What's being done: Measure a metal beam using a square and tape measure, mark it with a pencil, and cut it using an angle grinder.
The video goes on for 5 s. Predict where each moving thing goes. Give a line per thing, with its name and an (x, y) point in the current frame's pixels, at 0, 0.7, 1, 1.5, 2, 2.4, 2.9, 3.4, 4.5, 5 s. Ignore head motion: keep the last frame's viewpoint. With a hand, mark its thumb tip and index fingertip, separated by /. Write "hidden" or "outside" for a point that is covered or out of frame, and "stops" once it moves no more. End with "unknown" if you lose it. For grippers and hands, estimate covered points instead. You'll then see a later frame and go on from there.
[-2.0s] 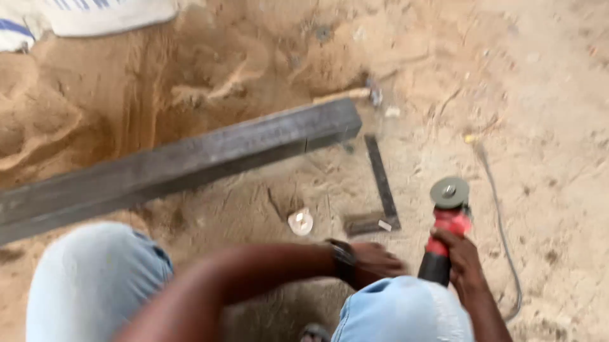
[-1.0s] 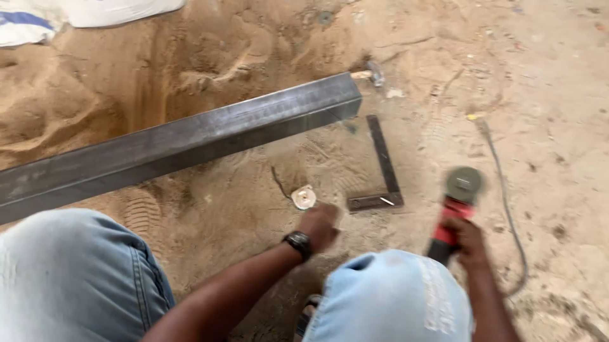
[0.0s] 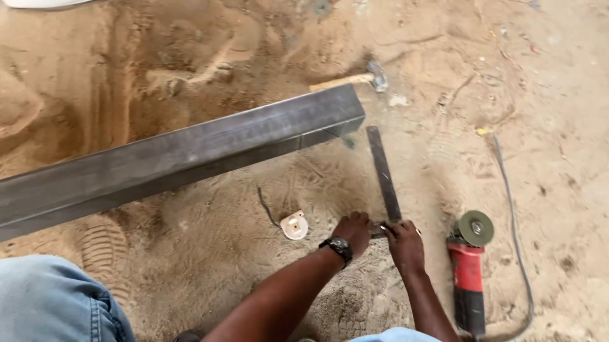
L-shaped metal try square: (390, 199) (317, 135) (282, 113) (290, 109) (291, 112) (290, 111) (290, 114) (288, 114) (290, 113) (304, 104)
small white chalk marking pencil: (384, 228) hidden hidden hidden hidden hidden (331, 106) (294, 97) (349, 189) (350, 232)
left hand: (366, 236)/(367, 225) (282, 184)/(279, 179) (254, 160)/(248, 145) (265, 158)/(260, 144) (268, 164)/(262, 143) (268, 167)/(261, 143) (267, 167)/(261, 148) (266, 163)/(262, 153) (271, 167)/(266, 150) (283, 160)/(278, 143)
right hand: (385, 231)/(386, 224) (434, 238)/(438, 233) (403, 249)/(409, 239) (384, 250)/(389, 241) (373, 251)/(378, 241) (365, 251)/(369, 241) (340, 116)/(337, 114) (304, 98)/(305, 92) (357, 199)/(358, 194) (354, 241)/(355, 236)

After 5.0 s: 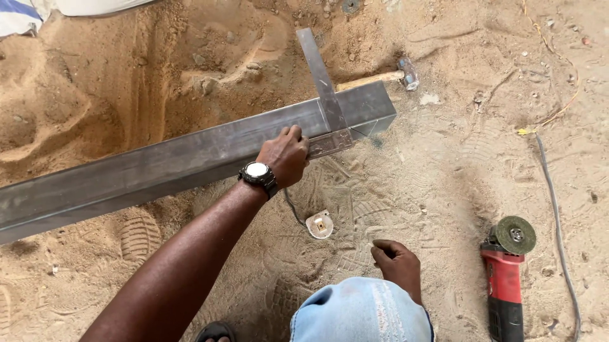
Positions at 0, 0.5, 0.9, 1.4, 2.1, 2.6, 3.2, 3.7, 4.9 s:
red and black angle grinder: (504, 279) (504, 279) (504, 279) (504, 279) (504, 279) (504, 279) (504, 279) (504, 279) (524, 268)
L-shaped metal try square: (332, 108) (334, 110) (335, 110) (338, 110) (337, 113) (334, 114) (337, 115) (432, 171) (447, 193)
small white chalk marking pencil: (371, 244) (364, 244) (361, 245) (363, 229) (363, 122) (339, 96) (388, 192) (444, 195) (442, 203)
left hand: (306, 162)/(302, 144) (308, 164)/(305, 146) (310, 166)/(304, 147) (309, 163)/(306, 147) (310, 163)/(305, 149) (302, 164)/(302, 159) (311, 159)/(306, 156) (399, 211)/(397, 209) (445, 280)/(457, 262)
right hand: (373, 248)/(375, 243) (368, 249)/(368, 244) (364, 249)/(366, 243) (368, 236)/(368, 231) (370, 125)/(367, 123) (346, 100)/(345, 94) (393, 198)/(392, 192) (447, 199)/(449, 196) (505, 260)/(489, 263)

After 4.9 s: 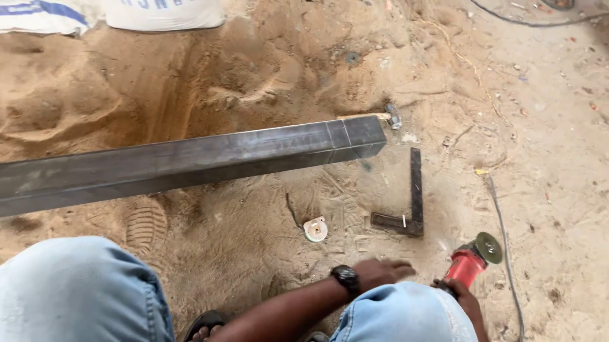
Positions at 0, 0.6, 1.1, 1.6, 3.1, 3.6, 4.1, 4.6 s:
red and black angle grinder: (462, 272) (502, 239) (400, 224) (346, 225) (351, 216) (353, 212) (353, 209) (353, 206)
left hand: (403, 285)/(413, 272) (429, 265)/(433, 243) (427, 251)/(427, 240) (379, 223)/(393, 233) (381, 214)/(393, 230) (382, 212)/(394, 227) (380, 208)/(394, 224) (380, 206)/(391, 220)
right hand: (450, 280)/(438, 284) (487, 224)/(492, 215) (423, 235)/(443, 224) (380, 238)/(394, 222) (385, 231)/(395, 218) (387, 228)/(398, 217) (387, 224)/(398, 213) (388, 221)/(398, 211)

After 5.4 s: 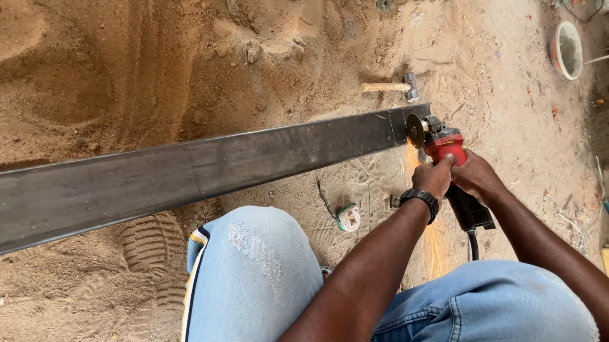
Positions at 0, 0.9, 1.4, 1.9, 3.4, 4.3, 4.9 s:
red and black angle grinder: (452, 163) (451, 155) (449, 153) (449, 149) (448, 142) (458, 170) (459, 174)
left hand: (450, 156)/(447, 168) (451, 149)/(445, 162) (450, 147)/(442, 161) (450, 143)/(445, 158) (447, 136)/(438, 150) (456, 165)/(447, 178) (457, 170)/(449, 184)
right hand: (446, 171)/(450, 159) (445, 164)/(448, 153) (444, 162)/(447, 151) (445, 157)/(446, 147) (443, 151)/(446, 140) (450, 178)/(452, 169) (449, 182)/(454, 173)

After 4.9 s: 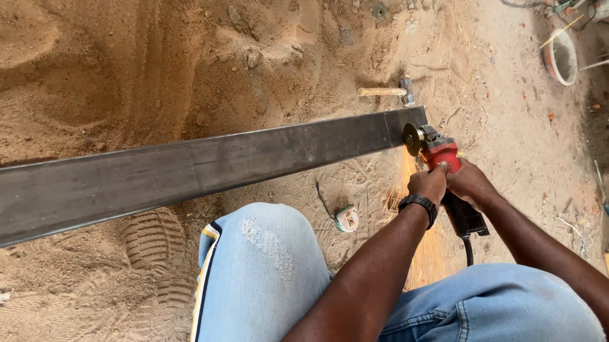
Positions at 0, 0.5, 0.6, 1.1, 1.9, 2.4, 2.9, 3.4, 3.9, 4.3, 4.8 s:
red and black angle grinder: (447, 168) (443, 168) (444, 165) (442, 165) (439, 155) (443, 155) (435, 143) (433, 141) (428, 140) (427, 144) (429, 167)
left hand: (445, 163)/(438, 179) (442, 163)/(437, 177) (442, 160)/(435, 174) (440, 160)/(431, 175) (438, 150)/(428, 165) (438, 151)/(426, 167) (433, 139)/(420, 156) (430, 137)/(414, 154) (426, 136)/(411, 152) (426, 141)/(411, 153) (437, 164)/(422, 170)
right hand: (439, 176)/(443, 168) (437, 175)/(441, 169) (436, 174)/(440, 168) (435, 174)/(440, 165) (433, 164)/(437, 158) (432, 163)/(436, 158) (429, 149)/(433, 146) (423, 147)/(428, 146) (419, 146)/(426, 144) (418, 149)/(427, 145) (426, 173)/(423, 160)

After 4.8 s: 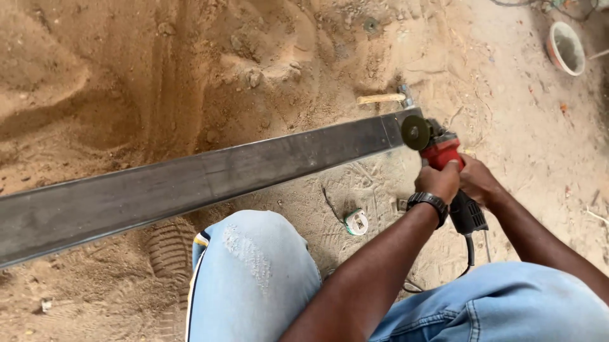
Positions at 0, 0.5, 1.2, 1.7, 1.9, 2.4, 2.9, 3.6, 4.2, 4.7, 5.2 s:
red and black angle grinder: (447, 167) (441, 192) (440, 191) (443, 185) (443, 182) (441, 178) (439, 175) (438, 172) (437, 168) (434, 165) (433, 162)
left hand: (455, 162)/(441, 170) (449, 186)/(427, 192) (447, 187)/(428, 197) (449, 181)/(427, 189) (447, 176)/(427, 184) (445, 171)/(423, 181) (444, 169)/(426, 181) (443, 165)/(420, 174) (443, 161)/(418, 172) (441, 158)/(415, 169) (439, 157)/(415, 161)
right hand: (445, 173)/(441, 161) (438, 193)/(437, 186) (440, 193)/(439, 190) (437, 192)/(438, 183) (435, 187)/(438, 180) (433, 182)/(436, 175) (431, 179)/(435, 173) (430, 176)/(431, 170) (429, 173)/(431, 167) (427, 172)/(428, 165) (426, 169)/(427, 164)

